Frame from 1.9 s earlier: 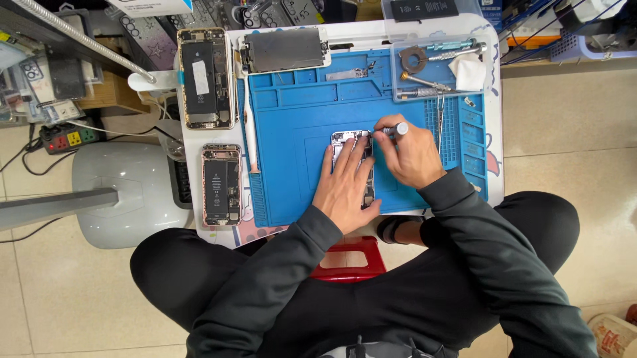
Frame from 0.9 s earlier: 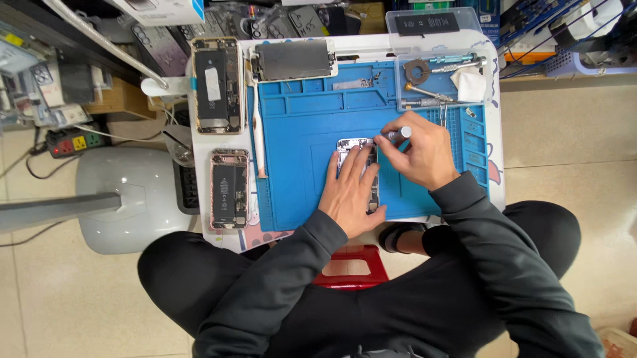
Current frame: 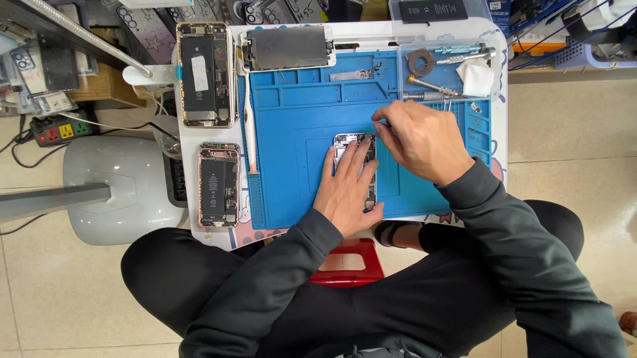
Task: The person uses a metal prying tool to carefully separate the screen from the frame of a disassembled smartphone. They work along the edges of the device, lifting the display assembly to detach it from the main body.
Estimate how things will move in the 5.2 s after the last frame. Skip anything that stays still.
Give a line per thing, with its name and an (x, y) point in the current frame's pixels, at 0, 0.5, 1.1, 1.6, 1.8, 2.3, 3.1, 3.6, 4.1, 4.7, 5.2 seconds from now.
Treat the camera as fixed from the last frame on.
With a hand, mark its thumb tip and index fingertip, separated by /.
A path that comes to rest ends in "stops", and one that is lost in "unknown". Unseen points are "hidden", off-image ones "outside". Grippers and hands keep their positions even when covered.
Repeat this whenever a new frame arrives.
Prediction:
silver precision screwdriver with gray grip: (385, 122) (384, 123) (387, 129) (384, 129) (389, 133) (382, 128) (397, 131) (391, 127) (385, 129) (372, 135) (371, 135)
right hand: (379, 120)/(381, 122) (386, 119)/(382, 119) (382, 125)/(381, 122) (387, 122)/(375, 118) (385, 128)/(378, 122) (384, 125)/(374, 124) (391, 136)/(387, 124) (376, 125)/(383, 119) (371, 124)/(380, 122) (361, 130)/(366, 124) (383, 137)/(372, 121)

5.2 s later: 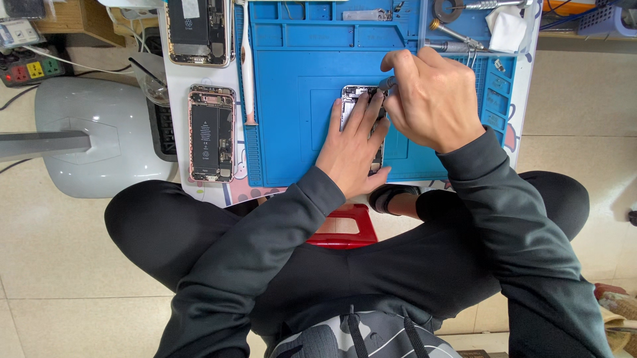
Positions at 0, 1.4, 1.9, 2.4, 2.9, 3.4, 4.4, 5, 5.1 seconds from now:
silver precision screwdriver with gray grip: (389, 85) (475, 35) (491, 31) (479, 35) (484, 35) stops
metal tweezers: (471, 60) (471, 60) (471, 60) (471, 60) (452, 95) (490, 74) (476, 72) (465, 75) (467, 75)
right hand: (402, 88)/(392, 67) (481, 26)/(474, 26) (500, 36)/(499, 23) (482, 54)/(491, 47) (447, 86)/(441, 80) (434, 86)/(429, 79) (403, 87)/(404, 85) (398, 88)/(400, 88) (399, 87)/(400, 88)

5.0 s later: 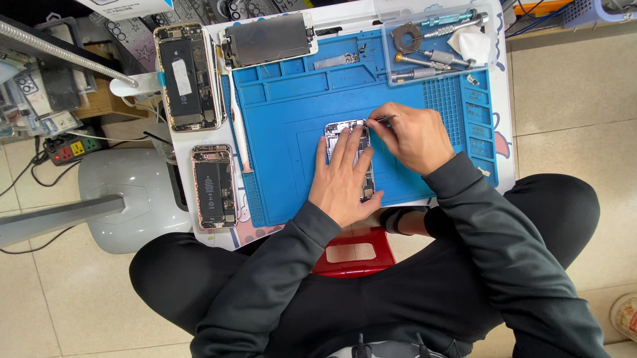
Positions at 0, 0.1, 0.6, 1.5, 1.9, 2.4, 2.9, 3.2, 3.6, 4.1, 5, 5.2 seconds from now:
metal tweezers: (383, 119) (385, 119) (393, 115) (396, 110) (391, 117) (398, 113) (400, 112) (401, 112) (404, 113) (394, 123) (410, 151) (405, 170)
left hand: (379, 194)/(371, 151) (379, 194)/(372, 151) (378, 195)/(371, 151) (379, 194)/(371, 151) (379, 194)/(372, 151) (379, 195)/(371, 152) (379, 194)/(372, 151) (379, 195)/(371, 151) (350, 150)/(345, 129) (351, 146)/(354, 141) (349, 149)/(349, 145) (352, 153)/(353, 148)
right hand: (373, 120)/(374, 120) (373, 119)/(374, 119) (376, 115)/(375, 117) (377, 116)/(378, 118) (375, 119)/(375, 118) (378, 116)/(376, 119) (380, 115)/(377, 120) (380, 115)/(377, 119) (379, 118)/(374, 123) (371, 131)/(366, 136) (374, 145)/(371, 143) (369, 158)/(364, 161)

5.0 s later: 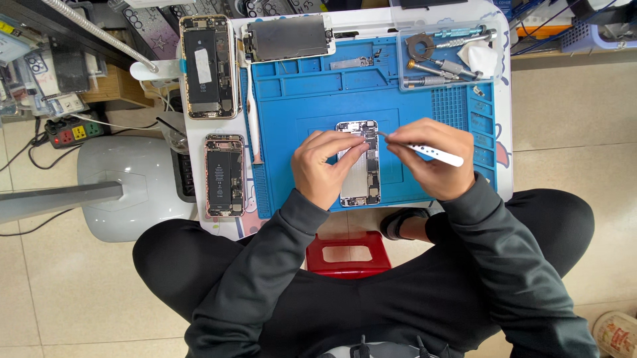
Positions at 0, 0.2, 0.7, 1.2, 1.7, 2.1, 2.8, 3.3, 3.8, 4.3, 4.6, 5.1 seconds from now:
metal tweezers: (423, 149) (418, 166) (416, 158) (417, 158) (423, 113) (417, 99) (418, 107) (394, 127) (392, 127) (395, 131) (394, 125) (408, 103)
tiny silver metal bracket: hidden hidden hidden hidden hidden hidden hidden hidden (368, 125) (369, 125) (370, 120) (371, 106)
left hand: (363, 145)/(364, 141) (365, 148)/(367, 144) (363, 148)/(365, 143) (364, 147)/(366, 142) (365, 159)/(362, 132) (371, 162)/(362, 132) stops
right hand: (389, 142)/(386, 139) (383, 154)/(379, 155) (381, 150)/(377, 153) (380, 148)/(379, 153) (400, 107)/(400, 105) (402, 92)/(398, 90) (397, 100)/(395, 100) (379, 127)/(377, 124) (381, 126)/(379, 124) (381, 125)/(376, 126) (382, 122)/(377, 122) (387, 102)/(386, 106)

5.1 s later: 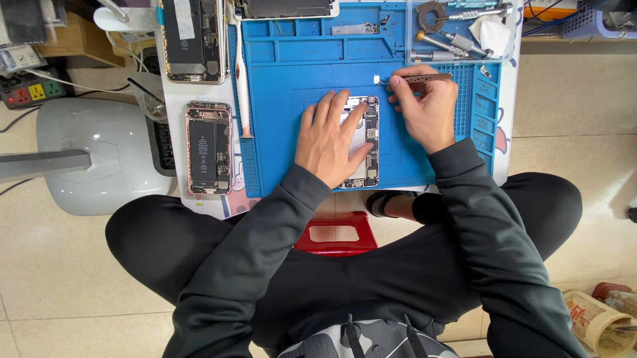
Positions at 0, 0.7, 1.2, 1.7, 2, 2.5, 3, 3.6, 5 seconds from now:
metal tweezers: (417, 79) (415, 85) (413, 83) (415, 82) (418, 78) (414, 82) (401, 90) (410, 88) (415, 100)
tiny silver metal bracket: (376, 80) (379, 77) (379, 73) (382, 70) (383, 64) stops
right hand: (394, 76)/(392, 81) (397, 80)/(396, 79) (393, 78)/(392, 77) (397, 77)/(395, 77) (401, 73)/(399, 71) (397, 71)/(394, 68) (384, 80)/(385, 76) (392, 73)/(390, 70) (391, 98)/(392, 96)

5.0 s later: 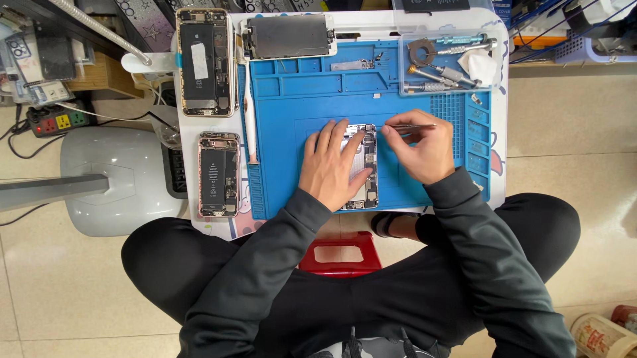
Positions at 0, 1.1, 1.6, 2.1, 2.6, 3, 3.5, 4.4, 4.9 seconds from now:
metal tweezers: (409, 128) (408, 126) (405, 130) (404, 131) (404, 129) (405, 128) (406, 127) (402, 103) (400, 107)
right hand: (387, 126)/(388, 124) (388, 124)/(389, 124) (386, 128)/(389, 126) (386, 128)/(387, 127) (385, 127)/(386, 126) (384, 127)/(386, 125) (383, 125)/(386, 124) (385, 102)/(384, 103) (383, 104)/(384, 104)

